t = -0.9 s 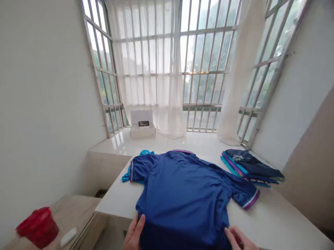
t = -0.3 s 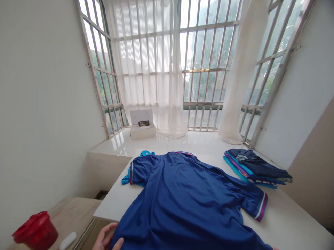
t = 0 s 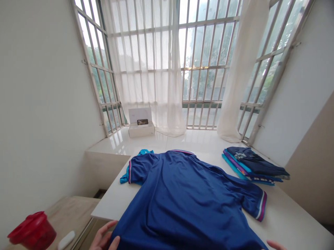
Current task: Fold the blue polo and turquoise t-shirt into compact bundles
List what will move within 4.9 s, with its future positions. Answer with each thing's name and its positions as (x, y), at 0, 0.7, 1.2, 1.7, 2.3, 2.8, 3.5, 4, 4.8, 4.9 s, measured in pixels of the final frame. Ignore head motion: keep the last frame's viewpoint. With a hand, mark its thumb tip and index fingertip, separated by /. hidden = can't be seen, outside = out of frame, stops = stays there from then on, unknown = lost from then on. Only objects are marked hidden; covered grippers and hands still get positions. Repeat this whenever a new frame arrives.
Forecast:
blue polo shirt: hidden (182, 194) (182, 193) (189, 195) (189, 193) (191, 199) (191, 198) (182, 191) (183, 198) (185, 200)

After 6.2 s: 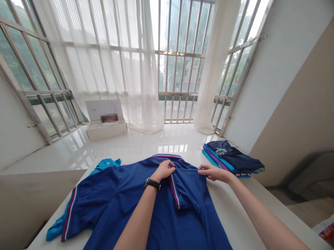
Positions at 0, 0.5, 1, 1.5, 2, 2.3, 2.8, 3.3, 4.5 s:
blue polo shirt: (161, 208) (162, 207) (161, 208) (158, 202) (159, 201) (159, 202) (162, 203) stops
left hand: (175, 169)/(175, 168) (177, 168)/(176, 165) (169, 170)/(168, 165) (169, 170)/(162, 160) (168, 169)/(156, 158) (168, 170)/(156, 159) (177, 166)/(168, 164) (175, 171)/(167, 168) (177, 173)/(173, 177)
right hand: (197, 171)/(200, 173) (197, 171)/(201, 168) (184, 161)/(183, 164) (181, 158)/(182, 161) (177, 156)/(183, 159) (183, 151)/(184, 152) (192, 165)/(195, 165) (191, 166)/(196, 167) (194, 160)/(201, 165)

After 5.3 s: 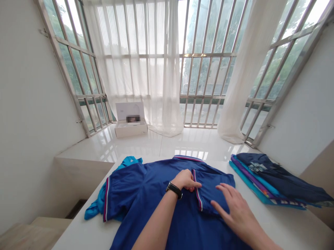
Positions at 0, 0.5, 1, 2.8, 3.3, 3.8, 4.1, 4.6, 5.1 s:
blue polo shirt: (180, 210) (181, 230) outside (170, 236) (178, 228) (190, 213) stops
left hand: (201, 186)/(194, 189) (198, 186)/(193, 189) (227, 237)/(216, 244) outside (182, 202)/(177, 184) (191, 189)/(183, 174) (145, 178)/(143, 177) (129, 190)/(121, 184) (132, 190)/(130, 182)

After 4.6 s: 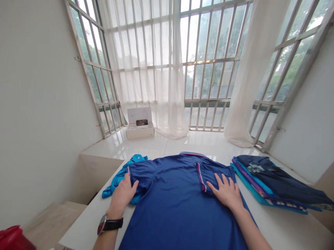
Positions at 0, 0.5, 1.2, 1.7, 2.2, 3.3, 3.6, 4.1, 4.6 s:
blue polo shirt: (185, 205) (185, 206) (193, 206) (195, 207) (195, 207) (196, 207) (195, 205) (195, 205) (194, 198)
left hand: (135, 180)/(129, 176) (137, 180)/(137, 174) (172, 176)/(172, 161) (179, 183)/(180, 166) (179, 178)/(175, 177) (189, 180)/(188, 174) (174, 166)/(177, 164) (163, 162)/(163, 162) (166, 155)/(167, 153)

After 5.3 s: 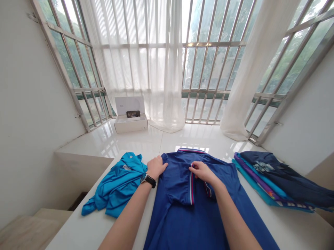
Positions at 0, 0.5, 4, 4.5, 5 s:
blue polo shirt: (199, 204) (199, 204) hidden hidden (211, 243)

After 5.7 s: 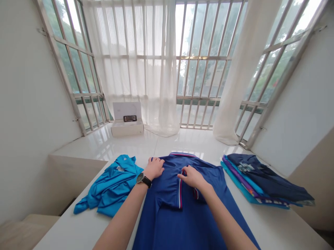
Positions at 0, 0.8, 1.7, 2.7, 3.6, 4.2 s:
left hand: (164, 168)/(165, 163) (160, 160)/(159, 160) (156, 162)/(156, 162) (157, 162)/(155, 162) (156, 161)/(155, 162) (158, 160)/(158, 157)
right hand: (179, 175)/(182, 174) (183, 163)/(185, 165) (184, 177)/(186, 176) (180, 176)/(186, 180) (182, 176)/(187, 182) (183, 176)/(187, 178)

